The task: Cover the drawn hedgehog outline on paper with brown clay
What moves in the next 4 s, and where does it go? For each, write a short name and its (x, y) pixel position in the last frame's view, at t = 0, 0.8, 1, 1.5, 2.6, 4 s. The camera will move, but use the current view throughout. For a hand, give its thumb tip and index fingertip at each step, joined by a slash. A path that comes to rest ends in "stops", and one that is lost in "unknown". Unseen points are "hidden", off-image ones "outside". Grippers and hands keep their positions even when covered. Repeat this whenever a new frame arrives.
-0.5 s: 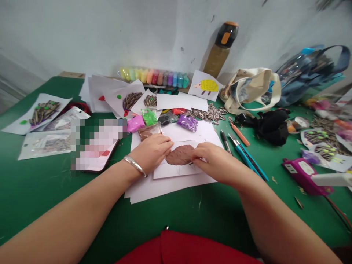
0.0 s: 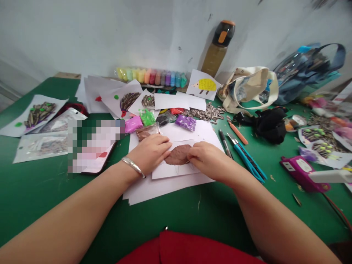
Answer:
left hand: (171, 151)/(172, 150) (170, 150)/(173, 149) (170, 150)/(173, 149) (170, 150)/(173, 150) (167, 149)/(173, 149) (167, 152)/(179, 147)
right hand: (193, 157)/(191, 164) (190, 153)/(185, 160) (187, 154)/(184, 160) (185, 154)/(177, 157) (198, 141)/(194, 143) (197, 140)/(192, 142)

